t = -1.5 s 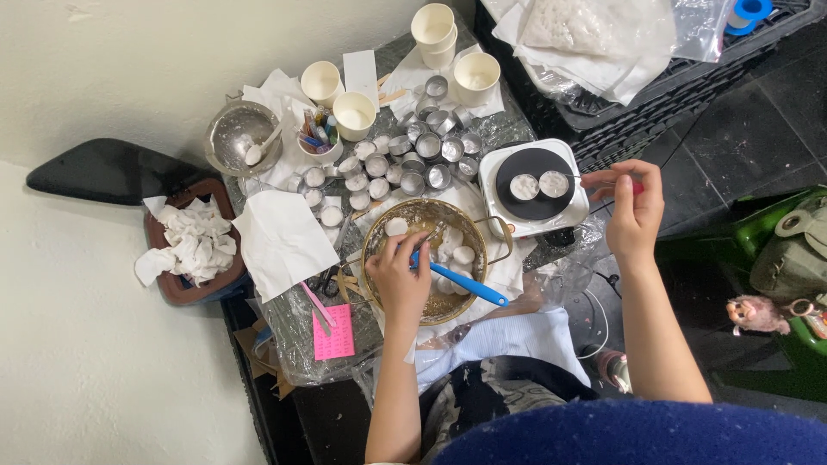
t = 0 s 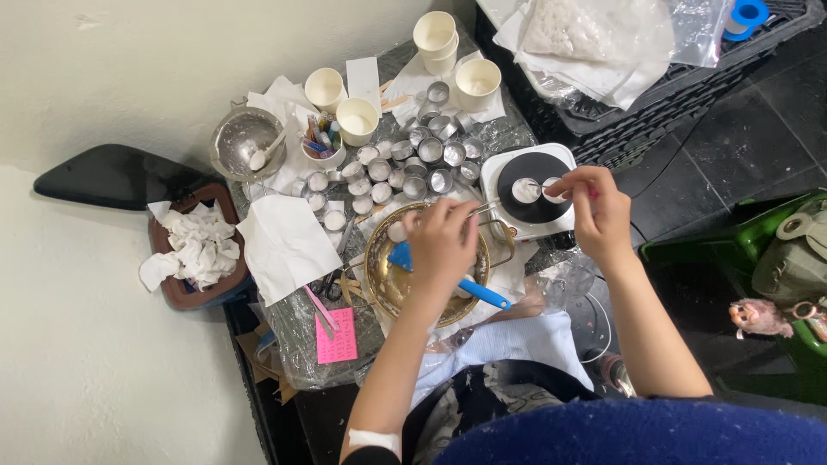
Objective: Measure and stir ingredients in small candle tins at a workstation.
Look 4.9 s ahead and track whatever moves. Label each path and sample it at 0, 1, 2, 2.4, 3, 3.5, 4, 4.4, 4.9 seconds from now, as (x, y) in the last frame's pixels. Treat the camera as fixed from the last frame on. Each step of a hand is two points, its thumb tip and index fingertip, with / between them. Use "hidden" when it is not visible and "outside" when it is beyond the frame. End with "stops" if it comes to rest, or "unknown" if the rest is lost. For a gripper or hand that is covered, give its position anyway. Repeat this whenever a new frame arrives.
metal tweezers: (478, 211) (513, 192) (513, 195) (511, 196) (422, 244) (423, 244) (442, 246) stops
pink-handled needle tool: (576, 189) (568, 198) (575, 194) (578, 196) (520, 269) (544, 257) (516, 260) stops
left hand: (473, 217)/(472, 207) (507, 199)/(506, 198) (507, 206)/(506, 204) (501, 205)/(500, 202) (425, 251)/(422, 240) (423, 252)/(422, 242) (438, 257)/(439, 244) stops
right hand: (581, 179)/(569, 175) (564, 187)/(558, 188) (570, 184)/(566, 182) (577, 182)/(569, 180) (518, 265)/(511, 257) (541, 251)/(535, 241) (509, 255)/(504, 246) (521, 247)/(514, 241) (514, 252)/(508, 247)

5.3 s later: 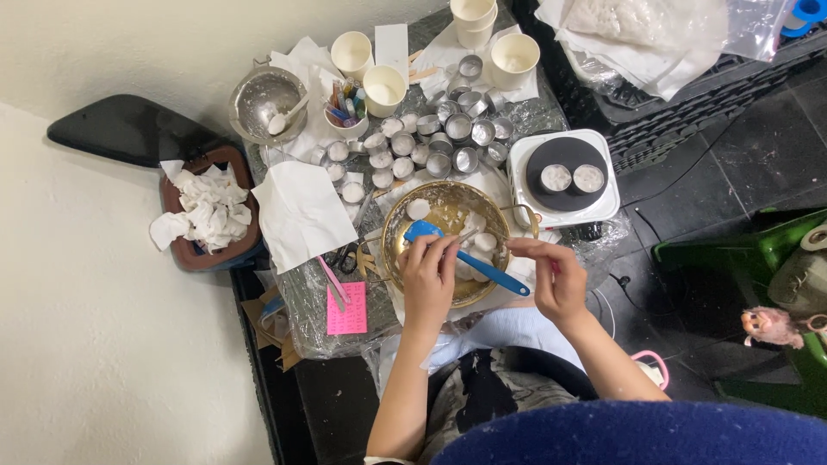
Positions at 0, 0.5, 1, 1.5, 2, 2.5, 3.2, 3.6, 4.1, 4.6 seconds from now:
metal tweezers: (463, 238) (460, 237) (466, 240) (458, 240) (508, 207) (542, 181) stops
pink-handled needle tool: (538, 256) (535, 253) (529, 259) (551, 248) (622, 187) (610, 191) (610, 187) (598, 189) (601, 187) (594, 186)
left hand: (456, 248)/(454, 238) (453, 248)/(449, 238) (460, 249)/(457, 241) (454, 251)/(450, 243) (500, 212)/(497, 204) (540, 186)/(539, 180) stops
right hand: (539, 253)/(534, 249) (532, 246)/(526, 240) (528, 254)/(523, 246) (560, 230)/(553, 224) (623, 178)/(617, 169) (612, 183)/(608, 176) (611, 174)/(606, 167) (601, 174)/(597, 167) (598, 180)/(597, 172) (594, 176)/(590, 167)

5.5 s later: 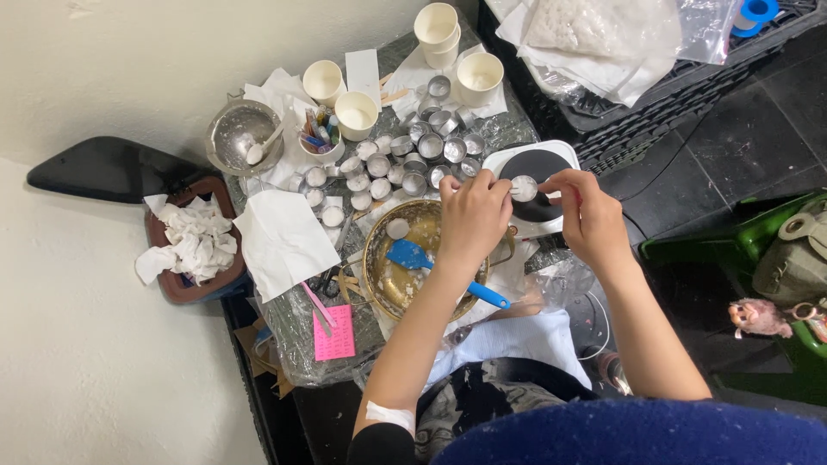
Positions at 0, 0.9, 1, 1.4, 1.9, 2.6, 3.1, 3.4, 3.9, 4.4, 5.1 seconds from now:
metal tweezers: (513, 189) (512, 190) (512, 190) (514, 189) (513, 189) (515, 189) (507, 193) (509, 190) (518, 188) (510, 194) (487, 189)
left hand: (508, 196)/(508, 189) (509, 194)/(504, 190) (508, 194)/(503, 190) (508, 192)/(503, 189) (507, 193)/(503, 191) (512, 193)/(508, 185) (503, 197)/(500, 192) (503, 194)/(500, 189) (513, 193)/(511, 188) (506, 197)/(504, 193) (485, 193)/(483, 186)

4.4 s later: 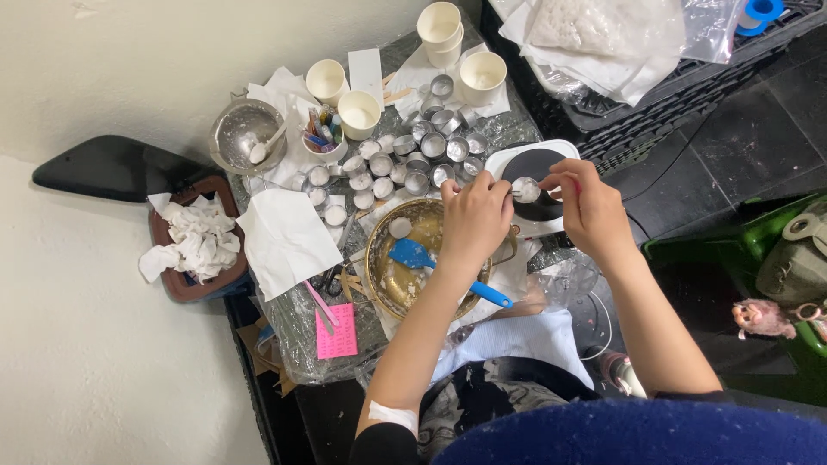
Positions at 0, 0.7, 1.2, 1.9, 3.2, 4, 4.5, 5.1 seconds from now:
metal tweezers: (513, 192) (490, 188) (498, 187) (494, 184) (424, 239) (420, 263) (423, 258) (321, 281)
pink-handled needle tool: (565, 185) (569, 188) (570, 187) (570, 186) (561, 239) (492, 267) (434, 268) (339, 302)
left hand: (509, 196)/(507, 192) (488, 192)/(486, 184) (495, 192)/(494, 185) (492, 188)/(493, 183) (428, 246)/(424, 236) (430, 270)/(424, 259) (423, 266)/(427, 253) (312, 287)/(311, 277)
right hand: (561, 177)/(560, 165) (568, 178)/(564, 168) (568, 178)/(565, 167) (569, 180)/(567, 167) (557, 231)/(555, 222) (492, 266)/(483, 259) (445, 295)/(428, 272) (334, 200)/(323, 188)

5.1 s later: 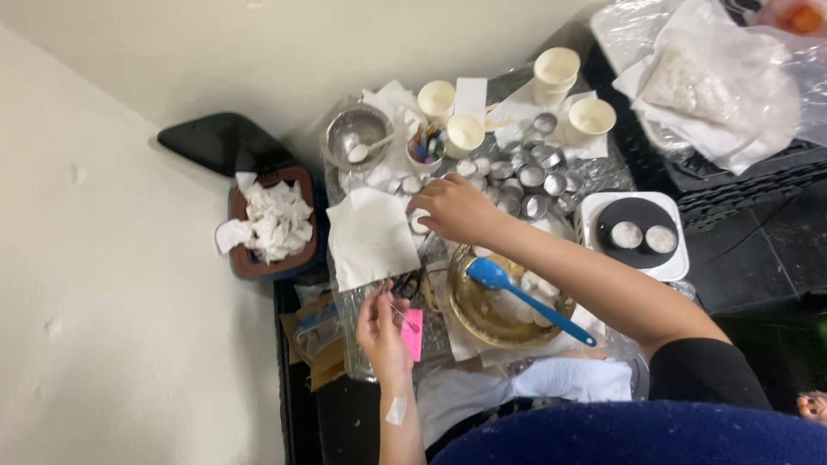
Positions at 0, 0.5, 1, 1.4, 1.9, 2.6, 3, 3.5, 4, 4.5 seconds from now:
metal tweezers: (389, 294) (455, 263) (472, 265) (476, 269) (478, 272) (490, 280) stops
pink-handled needle tool: (402, 319) (453, 296) hidden hidden hidden hidden hidden hidden hidden hidden
clear zip bag of white wax flakes: (724, 85) (724, 85) (757, 92) (738, 46) (713, 50) stops
white paper tissue: hidden hidden hidden hidden (733, 106) (597, 179) (594, 196) (588, 201) stops
left hand: (380, 299)/(379, 288) (455, 268)/(456, 258) (472, 271)/(473, 262) (477, 275)/(477, 264) (478, 278)/(479, 267) (490, 286)/(490, 275) (489, 292)/(489, 281) stops
right hand: (425, 220)/(417, 207) (678, 130)/(668, 112) (743, 159)/(772, 112) (778, 52)/(783, 58) (738, 91)/(757, 80) (610, 182)/(615, 173) (603, 212)/(596, 195) (604, 215)/(598, 204) stops

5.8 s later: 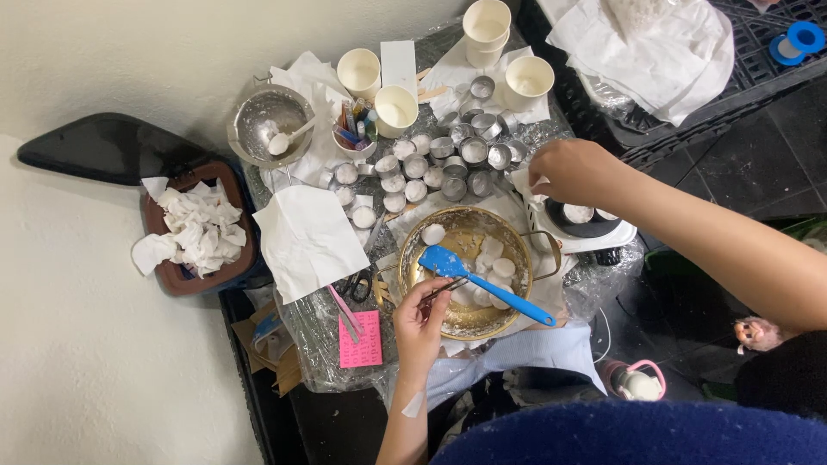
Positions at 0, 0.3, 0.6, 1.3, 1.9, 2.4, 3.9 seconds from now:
metal tweezers: (447, 287) (446, 287) (445, 287) (445, 287) (445, 289) (460, 281) (560, 230)
white paper tissue: (525, 181) (520, 191) (516, 156) (528, 179) (603, 59) (661, 79) (661, 79)
left hand: (447, 295)/(445, 281) (446, 294)/(445, 282) (446, 295)/(444, 282) (446, 296)/(444, 282) (447, 297)/(444, 283) (460, 289)/(457, 275) (552, 242)/(554, 228)
right hand: (539, 193)/(538, 183) (538, 206)/(539, 205) (532, 171)/(532, 167) (557, 200)/(554, 200) (646, 64)/(655, 62) (697, 110)/(731, 76) (598, 243)/(608, 236)

